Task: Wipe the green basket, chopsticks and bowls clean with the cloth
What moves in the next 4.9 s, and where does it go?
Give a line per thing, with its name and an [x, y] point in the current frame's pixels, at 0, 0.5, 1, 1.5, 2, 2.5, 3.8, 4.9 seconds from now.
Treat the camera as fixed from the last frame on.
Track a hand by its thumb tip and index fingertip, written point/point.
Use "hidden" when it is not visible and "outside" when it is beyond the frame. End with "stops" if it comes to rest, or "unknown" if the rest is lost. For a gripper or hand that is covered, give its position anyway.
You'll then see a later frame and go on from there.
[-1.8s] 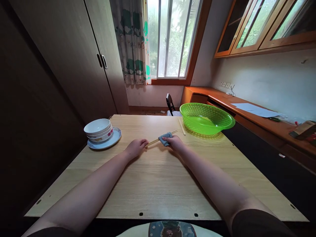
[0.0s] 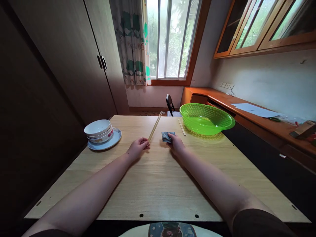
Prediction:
pair of wooden chopsticks: [155, 126] [158, 127] [160, 131] [166, 135] [162, 139] [163, 129] [160, 137] [145, 146]
blue-grey cloth: [167, 137] [161, 140] [158, 140] [159, 143] [177, 131] [158, 137] [174, 130] [160, 138]
left hand: [150, 141]/[148, 141] [153, 142]/[150, 143] [154, 145]/[152, 145] [154, 148]/[154, 148] [150, 146]/[150, 146] [153, 144]/[153, 145] [149, 141]/[148, 144] [147, 139]/[147, 143]
right hand: [167, 134]/[167, 134] [160, 139]/[161, 136] [161, 135]/[157, 139] [158, 140]/[157, 140] [179, 127]/[180, 127] [162, 136]/[159, 138] [173, 130]/[172, 127] [162, 137]/[159, 137]

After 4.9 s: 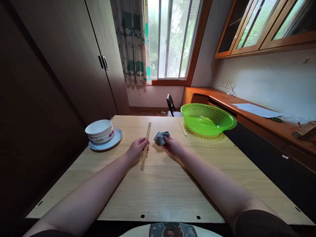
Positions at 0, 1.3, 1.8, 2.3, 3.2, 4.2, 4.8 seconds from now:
pair of wooden chopsticks: [146, 146] [151, 142] [151, 147] [151, 146] [150, 142] [146, 138] [150, 142]
blue-grey cloth: [161, 138] [168, 135] [159, 142] [162, 140] [162, 139] [158, 155] [157, 159]
left hand: [149, 139]/[148, 144] [152, 144]/[153, 149] [156, 149]/[158, 149] [154, 148]/[150, 152] [149, 144]/[150, 146] [145, 140]/[145, 142] [148, 143]/[147, 146]
right hand: [163, 137]/[160, 138] [170, 131]/[168, 134] [158, 144]/[156, 144] [161, 140]/[160, 138] [162, 139]/[161, 137] [157, 149]/[157, 150] [163, 137]/[161, 135]

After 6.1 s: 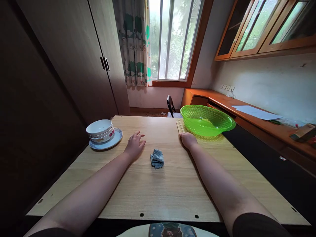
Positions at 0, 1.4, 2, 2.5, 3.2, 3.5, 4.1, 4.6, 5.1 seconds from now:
blue-grey cloth: [157, 159] [157, 159] [155, 153] [154, 151] [161, 146] [161, 146] [164, 143] [165, 146] [165, 145]
white bowl with floral pattern: [99, 128] [99, 128] [99, 128] [99, 128] [100, 127] [100, 125] [150, 136] [157, 138] [155, 135]
left hand: [144, 141]/[144, 136] [149, 147]/[151, 145] [150, 146]/[153, 140] [153, 146]/[152, 137] [110, 128]/[110, 131] [109, 126]/[109, 130] [151, 146]/[154, 148] [156, 150]/[155, 137] [154, 137]/[150, 132]
right hand: [181, 136]/[179, 136] [162, 147]/[165, 147] [157, 145]/[157, 145] [155, 149]/[153, 143] [160, 140]/[159, 140] [160, 139]/[159, 140] [166, 136]/[163, 136] [162, 142]/[162, 139] [163, 137]/[162, 138]

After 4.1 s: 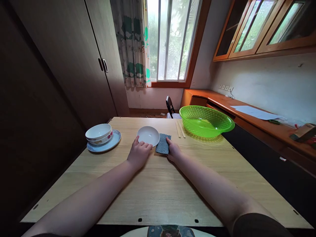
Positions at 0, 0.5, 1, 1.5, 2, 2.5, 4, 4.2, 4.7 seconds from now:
blue-grey cloth: [163, 144] [164, 148] [164, 147] [172, 132] [163, 143] stops
white bowl with floral pattern: [148, 138] [155, 140] [154, 137] [157, 142] [158, 143] [159, 143] [158, 143] [159, 144] [160, 141]
left hand: [150, 148]/[153, 150] [155, 152]/[154, 139] [152, 139]/[148, 134] [153, 142]/[151, 136] [157, 143]/[154, 136] [157, 145]/[151, 133] [156, 149]/[151, 132] [156, 147]/[153, 132] [158, 147]/[150, 131]
right hand: [165, 138]/[162, 138] [161, 143]/[161, 140] [162, 138]/[161, 139] [171, 132]/[170, 128] [162, 143]/[163, 142] [163, 139]/[167, 134] [160, 144]/[160, 142] [160, 143]/[160, 141] [161, 141]/[161, 140]

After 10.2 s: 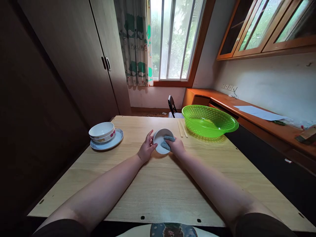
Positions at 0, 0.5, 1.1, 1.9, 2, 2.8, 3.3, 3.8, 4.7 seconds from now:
blue-grey cloth: [167, 142] [165, 144] [165, 144] [165, 145] [165, 145] [166, 144] [169, 140] [161, 144] [162, 142]
left hand: [157, 143]/[153, 130] [160, 147]/[153, 131] [157, 143]/[153, 131] [158, 146]/[155, 130] [158, 146]/[156, 130] [159, 145]/[156, 130] [158, 142]/[155, 131] [159, 143]/[157, 133] [157, 144]/[159, 136]
right hand: [166, 140]/[166, 138] [162, 143]/[162, 140] [163, 142]/[163, 140] [163, 144]/[163, 140] [164, 143]/[164, 140] [164, 142]/[166, 139] [169, 136]/[171, 136] [162, 147]/[158, 147] [162, 150]/[157, 145]

